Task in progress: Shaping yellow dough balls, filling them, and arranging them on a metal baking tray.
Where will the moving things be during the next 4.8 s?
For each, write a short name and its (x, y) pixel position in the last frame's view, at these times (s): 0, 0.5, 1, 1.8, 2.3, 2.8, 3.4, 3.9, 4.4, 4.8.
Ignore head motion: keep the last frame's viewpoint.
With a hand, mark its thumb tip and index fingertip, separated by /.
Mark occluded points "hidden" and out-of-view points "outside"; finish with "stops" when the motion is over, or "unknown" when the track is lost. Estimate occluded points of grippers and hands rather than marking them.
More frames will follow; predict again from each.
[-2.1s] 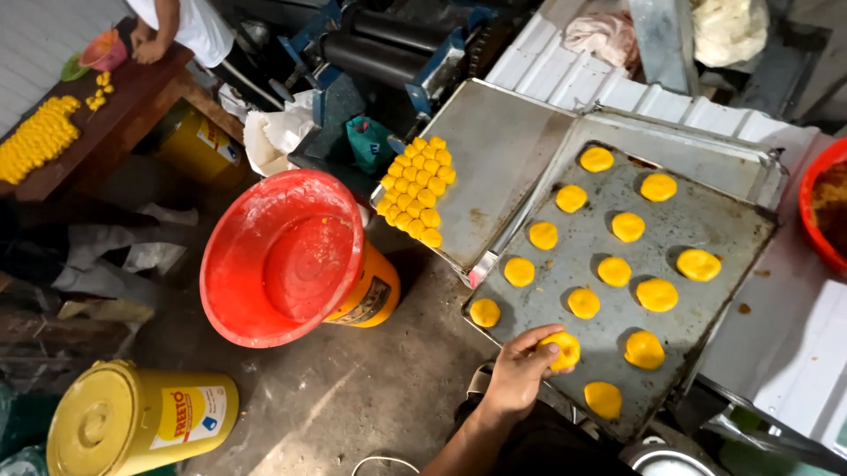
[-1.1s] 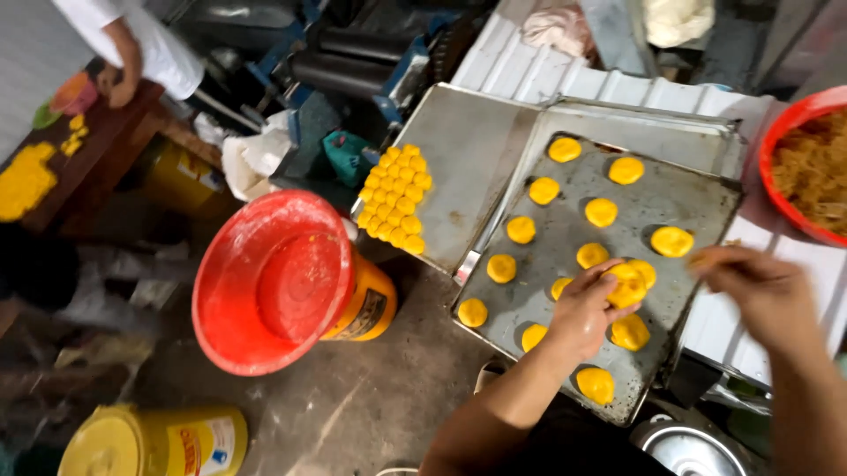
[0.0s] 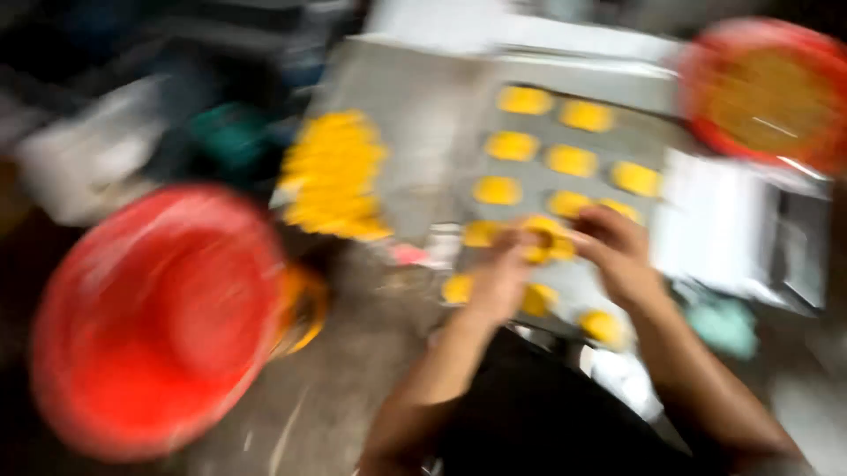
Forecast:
yellow filled dough disc: (545, 241) (599, 243) (603, 254) (606, 276) (588, 283) (590, 290) (587, 303) (584, 297) (566, 298) (605, 160)
left hand: (532, 240)/(540, 230) (596, 230)/(610, 211) (591, 280)/(599, 224) (611, 280)/(625, 267) (575, 294)/(584, 289) (575, 284)/(590, 272) (603, 327)/(598, 307) (594, 355)/(599, 311) (572, 292)/(570, 282) (609, 150)/(609, 144)
right hand: (574, 241)/(579, 220) (610, 245)/(625, 233) (627, 281)/(651, 234) (633, 279)/(639, 273) (603, 298)/(601, 287) (614, 291)/(613, 284) (690, 303)/(700, 292) (696, 308)/(703, 298) (667, 285)/(670, 274) (686, 208)/(693, 196)

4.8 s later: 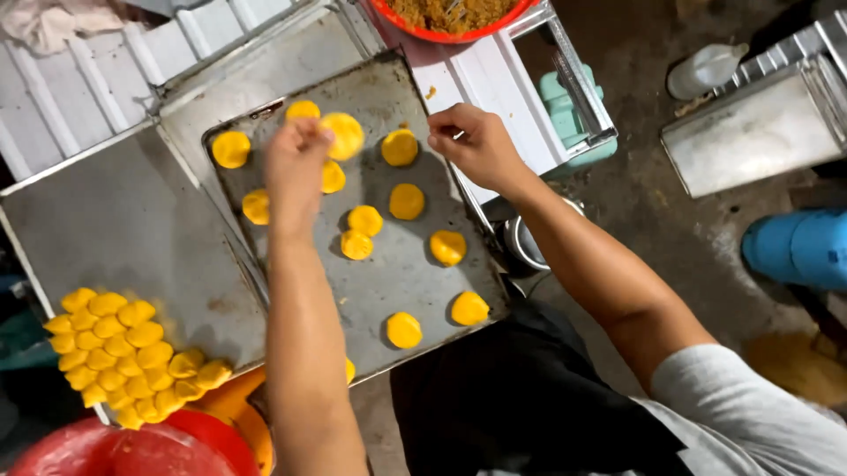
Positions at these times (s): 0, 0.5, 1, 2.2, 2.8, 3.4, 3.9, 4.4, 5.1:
yellow filled dough disc: (340, 135) (371, 95) (371, 87) (358, 90) stops
yellow dough disc: (400, 147) (400, 147) (400, 147) (373, 140) (393, 134) (377, 134) stops
yellow dough disc: (406, 201) (406, 201) (406, 201) (406, 201) (406, 201) (386, 201) (405, 192) stops
yellow dough disc: (365, 221) (365, 221) (365, 221) (365, 221) (365, 221) (365, 221) (365, 221) (365, 221) (335, 218)
yellow dough disc: (356, 243) (356, 243) (356, 243) (356, 243) (356, 243) (356, 243) (356, 243) (342, 236) (363, 269)
left hand: (328, 133)/(322, 127) (363, 86)/(360, 78) (373, 94)/(363, 68) (364, 141)/(360, 135) (408, 154)/(389, 116) (369, 178)/(367, 158) (422, 233)/(407, 187) (347, 241)/(317, 210) (361, 273)/(351, 262)
right hand: (431, 141)/(428, 124) (407, 85)/(406, 70) (413, 99)/(410, 84) (433, 34)/(425, 32) (444, 118)/(441, 103) (397, 202)/(395, 187) (426, 183)/(427, 169) (438, 221)/(435, 206) (333, 219)/(328, 202)

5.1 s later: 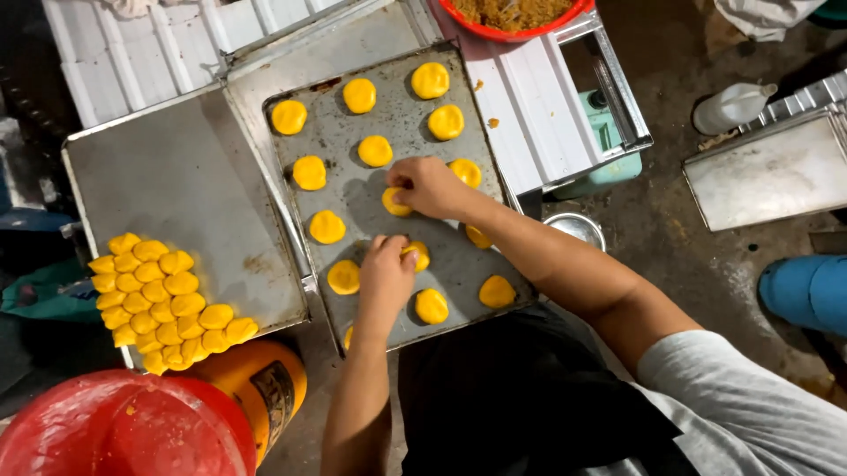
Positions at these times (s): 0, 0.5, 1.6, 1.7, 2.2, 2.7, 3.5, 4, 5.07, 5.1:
yellow dough disc: (464, 175) (464, 175) (464, 175) (464, 175) (464, 175) (465, 176) (447, 181) stops
yellow dough disc: (397, 201) (386, 201) (402, 195) (401, 199) (398, 193) (400, 191) (375, 193) stops
yellow dough disc: (414, 255) (407, 253) (416, 255) (416, 255) (416, 255) (416, 255) (425, 242) (401, 245) stops
left hand: (416, 256)/(407, 245) (443, 285)/(418, 244) (382, 164)/(373, 150) (376, 151)/(364, 132) (381, 142)/(377, 125) (402, 205)/(402, 190) (430, 249)/(422, 229) (479, 280)/(462, 234) (491, 151)/(461, 116) (490, 147)/(459, 116)
right hand: (396, 200)/(393, 184) (395, 193)/(393, 185) (421, 231)/(420, 221) (415, 206)/(416, 191) (412, 195)/(413, 184) (470, 182)/(471, 168) (489, 234)/(488, 214) (523, 249)/(498, 205) (605, 149)/(603, 114) (610, 145)/(607, 111)

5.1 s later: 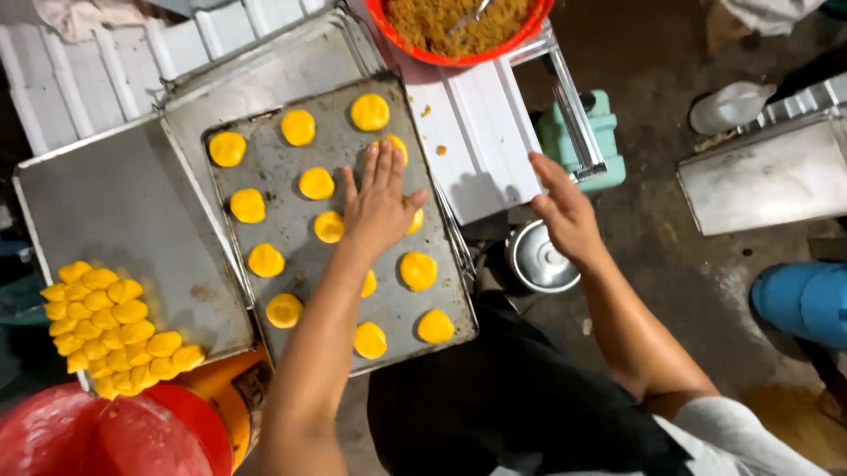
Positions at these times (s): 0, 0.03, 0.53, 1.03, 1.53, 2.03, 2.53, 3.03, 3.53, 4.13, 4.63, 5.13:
metal fork: (478, 18) (478, 18) (478, 18) (443, 31) (454, 28) (408, 94) (348, 180) (266, 299) (210, 240) (153, 182) (186, 225) (190, 252)
left hand: (425, 195)/(398, 156) (424, 191)/(397, 156) (335, 174)/(313, 135) (377, 424)/(372, 416) (403, 415)/(400, 398) (412, 427)/(392, 404) (292, 395)/(274, 384) (230, 325)/(240, 328) (166, 213)/(157, 192) (193, 202)/(195, 183) (216, 257)/(207, 226) (200, 265)/(201, 235)
right hand: (531, 201)/(531, 164) (537, 197)/(536, 161) (546, 70)/(554, 71) (495, 7)/outside (505, 6)/outside (514, 6)/outside (530, 40)/(519, 40) (302, 288)/(291, 264) (129, 190)/(120, 186) (150, 182)/(139, 181) (181, 223)/(173, 221) (173, 252)/(163, 249)

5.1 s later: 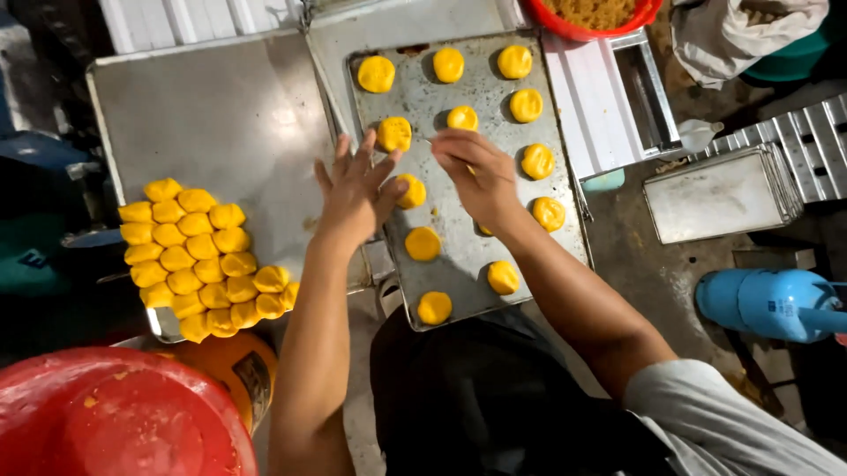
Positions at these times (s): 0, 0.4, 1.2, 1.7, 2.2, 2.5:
metal fork: (432, 166) (441, 189) (470, 254) (539, 331) (509, 330) (612, 335)
left hand: (406, 190)/(396, 161) (428, 242)/(416, 207) (449, 301)/(439, 262) (460, 349)/(454, 316) (473, 366)/(462, 325) (536, 365)/(524, 324)
right hand: (439, 157)/(432, 152) (436, 201)/(431, 196) (468, 267)/(464, 263) (512, 321)/(510, 316) (513, 345)/(507, 341) (588, 328)/(583, 324)

